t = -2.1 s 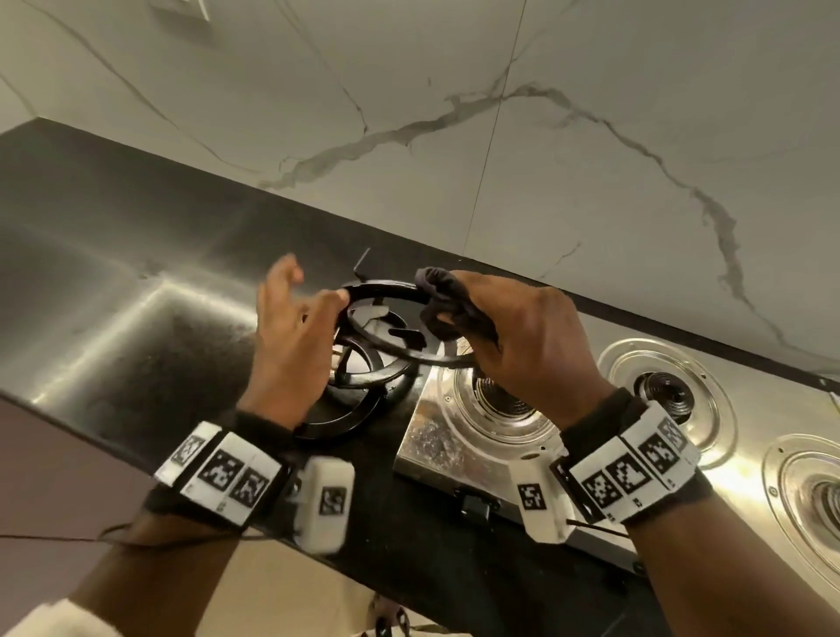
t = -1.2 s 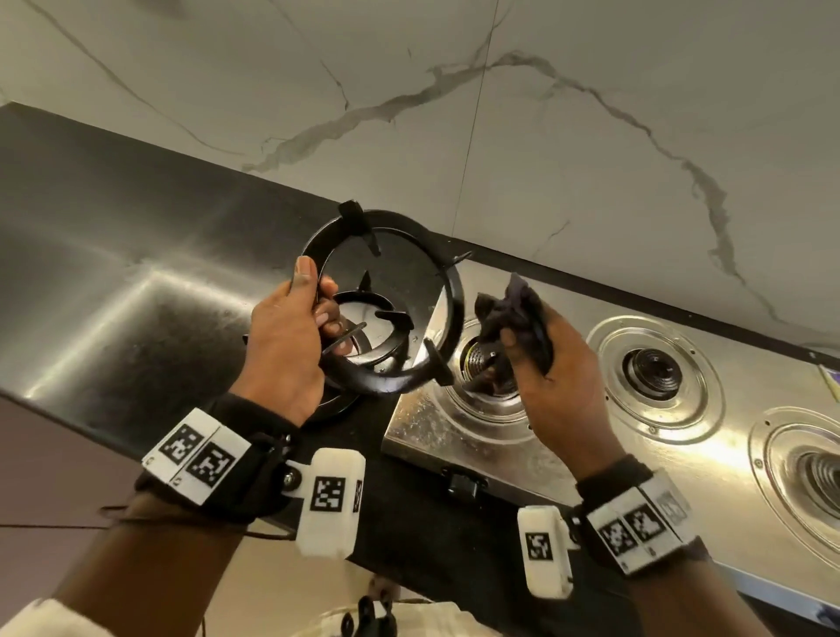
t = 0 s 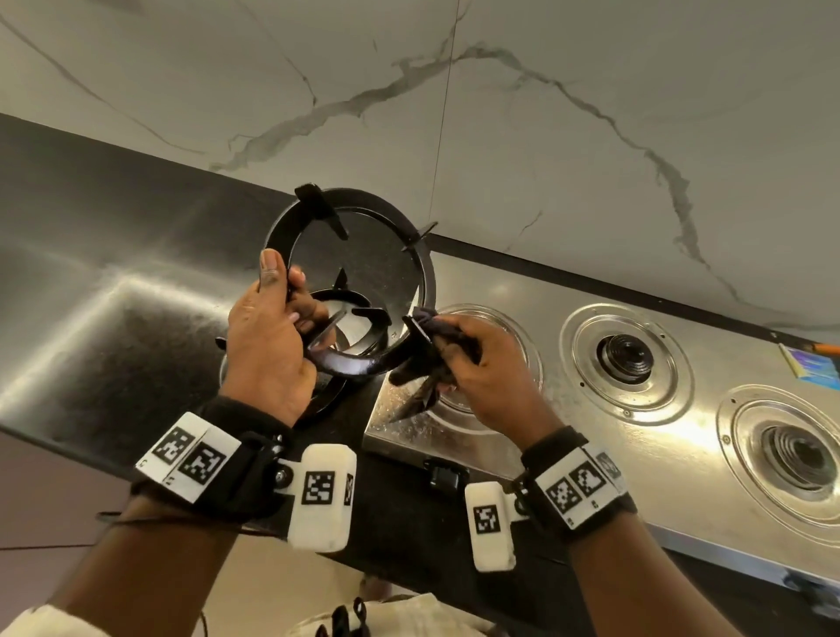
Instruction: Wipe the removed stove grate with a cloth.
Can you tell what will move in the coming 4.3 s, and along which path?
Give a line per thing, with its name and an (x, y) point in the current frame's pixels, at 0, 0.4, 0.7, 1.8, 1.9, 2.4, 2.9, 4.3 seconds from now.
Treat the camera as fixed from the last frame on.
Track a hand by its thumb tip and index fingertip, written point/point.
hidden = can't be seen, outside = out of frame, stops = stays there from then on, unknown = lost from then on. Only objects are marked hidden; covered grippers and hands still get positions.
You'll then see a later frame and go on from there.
black round stove grate: (350, 281) (370, 279) (381, 278) (378, 292) (384, 294) (387, 285) (383, 269) (388, 294)
dark cloth: (430, 348) (456, 342) (457, 348) (504, 290) (474, 315) (482, 334) (470, 364) (487, 366)
left hand: (267, 251)/(306, 277) (285, 250)/(323, 278) (313, 247)/(347, 276) (302, 235)/(342, 282) (299, 242)/(342, 286) (292, 234)/(345, 277) (312, 228)/(360, 272) (327, 220)/(349, 262)
right hand: (444, 344)/(429, 323) (485, 332)/(459, 329) (442, 353)/(442, 315) (511, 269)/(503, 269) (493, 302)/(478, 294) (476, 341)/(474, 322) (490, 355)/(481, 337) (472, 384)/(485, 352)

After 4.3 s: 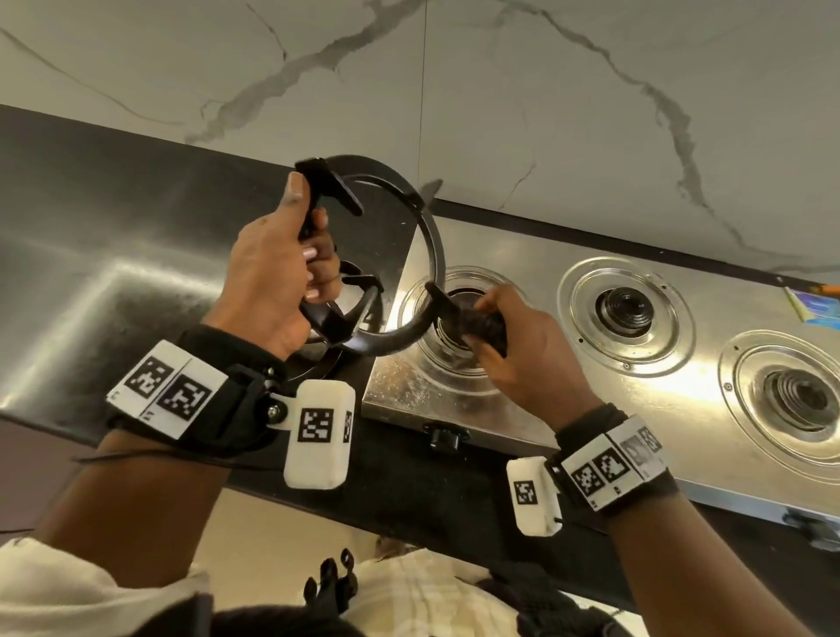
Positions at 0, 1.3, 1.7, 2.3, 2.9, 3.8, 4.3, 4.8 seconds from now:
black round stove grate: (370, 255) (384, 274) (385, 277) (415, 259) (399, 292) (385, 261) (429, 280) (412, 292)
dark cloth: (480, 326) (418, 348) (448, 326) (451, 327) (461, 331) (521, 335) (442, 364) (436, 370)
left hand: (298, 178)/(325, 222) (317, 229)/(352, 263) (321, 227)/(357, 261) (378, 240)/(408, 273) (330, 215)/(358, 246) (289, 200)/(326, 240) (346, 225)/(383, 262) (332, 240)/(371, 274)
right hand: (466, 345)/(477, 311) (419, 366)/(414, 333) (449, 338)/(441, 314) (427, 328)/(454, 291) (450, 358)/(459, 294) (508, 342)/(536, 303) (442, 364)/(447, 338) (438, 387)/(441, 358)

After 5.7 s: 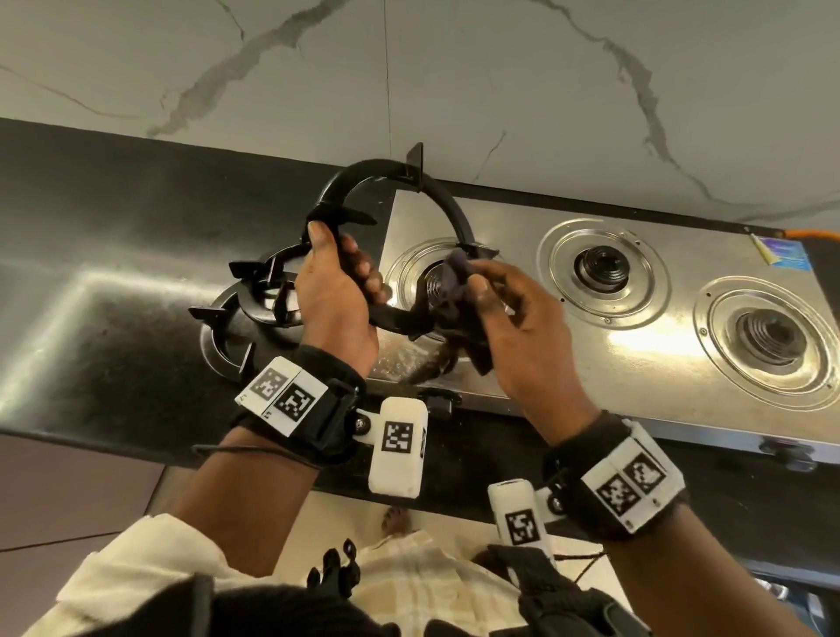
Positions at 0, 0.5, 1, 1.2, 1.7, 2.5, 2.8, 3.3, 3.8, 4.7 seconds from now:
black round stove grate: (395, 247) (430, 238) (412, 299) (414, 284) (411, 267) (390, 267) (409, 269) (423, 256) (502, 271) (811, 330)
dark cloth: (457, 310) (462, 307) (471, 334) (494, 311) (467, 306) (452, 367) (442, 332) (497, 368) (549, 342) outside
left hand: (316, 223)/(360, 246) (354, 233)/(410, 248) (385, 204)/(390, 245) (370, 222)/(368, 242) (353, 224)/(360, 247) (348, 233)/(359, 253) (374, 240)/(386, 259) (367, 221)/(380, 241) (444, 240)/(464, 257) (746, 307)/(744, 320)
right hand: (472, 286)/(464, 269) (442, 311)/(450, 278) (463, 353)/(451, 311) (482, 335)/(494, 293) (465, 342)/(465, 312) (458, 343)/(442, 325) (434, 356)/(433, 317) (521, 332)/(501, 328) (524, 333)/(538, 355) outside

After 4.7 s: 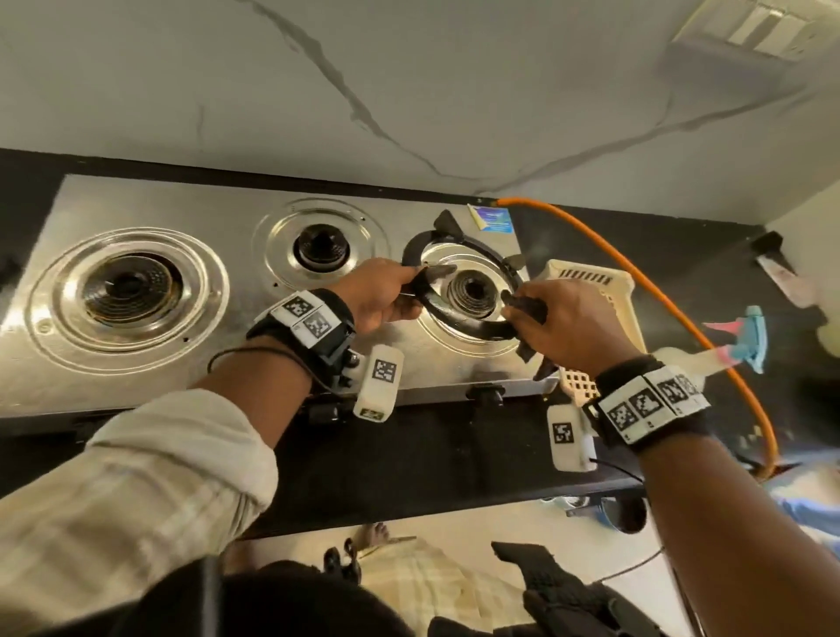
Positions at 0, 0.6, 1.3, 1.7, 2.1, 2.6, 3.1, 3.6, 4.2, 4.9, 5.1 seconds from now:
black round stove grate: (467, 284) (477, 297) (477, 294) (486, 296) (487, 298) (479, 288) (478, 294) (490, 262) (500, 244) (472, 297) (474, 295)
dark cloth: (528, 315) (510, 327) (547, 294) (549, 307) (539, 331) (569, 297) (550, 301) (572, 307) (591, 295) (534, 324) (535, 328)
left hand: (416, 270)/(426, 282) (442, 300)/(439, 282) (427, 272)/(431, 267) (482, 324)/(456, 300) (456, 319)/(448, 314) (424, 280)/(422, 274) (425, 262)/(425, 256) (447, 218)/(442, 215) (443, 211)/(450, 202) (433, 241)/(440, 240) (433, 242)/(440, 239)
right hand: (510, 307)/(515, 309) (498, 322)/(509, 332) (531, 291)/(532, 279) (536, 304)/(544, 309) (525, 324)/(533, 329) (555, 268)/(560, 258) (533, 291)/(535, 295) (556, 262)/(553, 275) (569, 245)/(567, 265) (522, 311)/(529, 326) (520, 316)/(526, 328)

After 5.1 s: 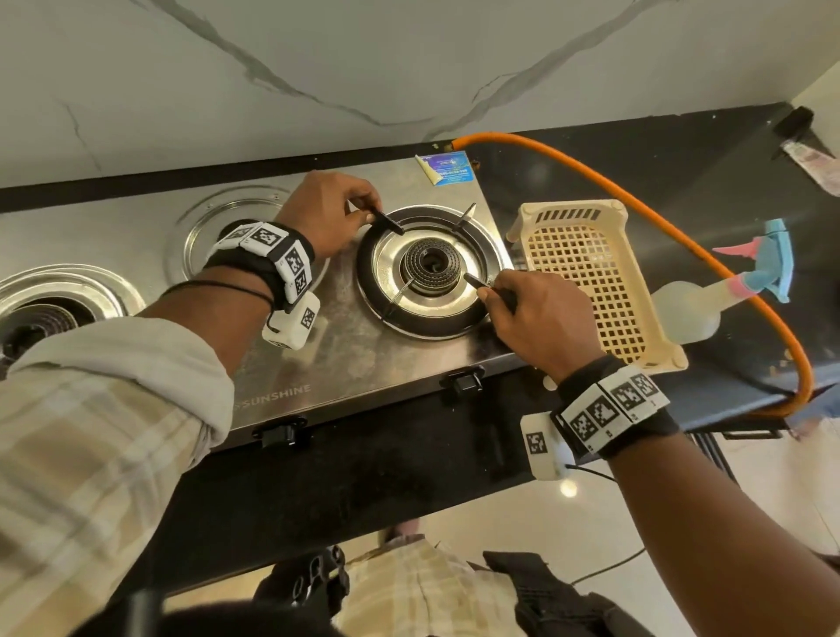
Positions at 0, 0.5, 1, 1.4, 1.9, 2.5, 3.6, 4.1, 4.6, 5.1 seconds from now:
black round stove grate: (429, 271) (429, 271) (423, 271) (421, 265) (414, 255) (406, 251) (426, 270) (437, 266) stops
dark cloth: (505, 298) (509, 302) (498, 297) (495, 284) hidden hidden (503, 292) (521, 296) (258, 359) outside
left hand: (372, 216)/(380, 211) (370, 215)/(380, 210) (366, 214)/(375, 207) (367, 208)/(374, 201) (359, 216)/(365, 204) (363, 218)/(365, 203) (372, 223)/(376, 215) (341, 237)/(323, 207) outside outside
right hand: (484, 287)/(496, 298) (488, 289)/(500, 305) (478, 288)/(493, 302) (479, 269)/(495, 289) (462, 240)/(482, 254) (461, 225)/(475, 218) (490, 282)/(500, 288) (510, 258)/(511, 266) (254, 325)/(247, 313) outside

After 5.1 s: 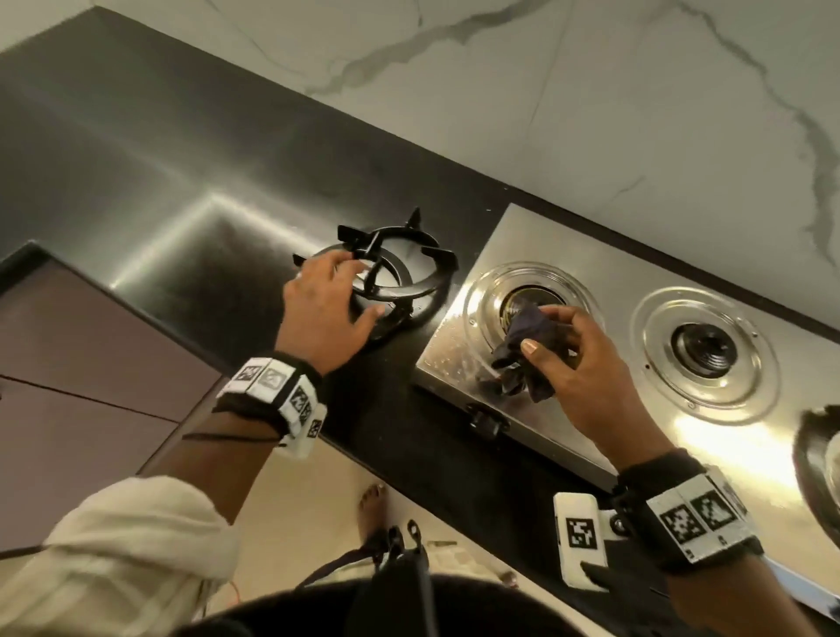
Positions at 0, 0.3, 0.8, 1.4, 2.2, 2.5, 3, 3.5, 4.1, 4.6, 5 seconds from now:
dark cloth: (533, 348) (512, 333) (568, 367) (669, 462) outside (725, 612) (807, 488) (711, 411) (719, 443) (716, 407) (738, 484)
black round stove grate: (399, 260) (397, 259) (393, 259) (354, 249) (559, 570) (578, 588) (656, 438) (653, 414) stops
left hand: (381, 309)/(363, 270) (408, 274)/(390, 268) (412, 302)/(402, 292) (399, 304)/(364, 297) outside outside (648, 529)/(610, 496) (646, 476)/(639, 390) (627, 420)/(621, 389) (629, 425)/(620, 393) (626, 422)/(622, 381)
right hand: (529, 346)/(537, 312) (513, 330)/(526, 300) (573, 357)/(592, 334) (675, 459)/(696, 428) outside/(741, 608) (710, 627)/(730, 578) (778, 497)/(828, 465) (721, 425)/(714, 403) (726, 468)/(712, 445) (728, 414)/(715, 401) (731, 492)/(712, 465)

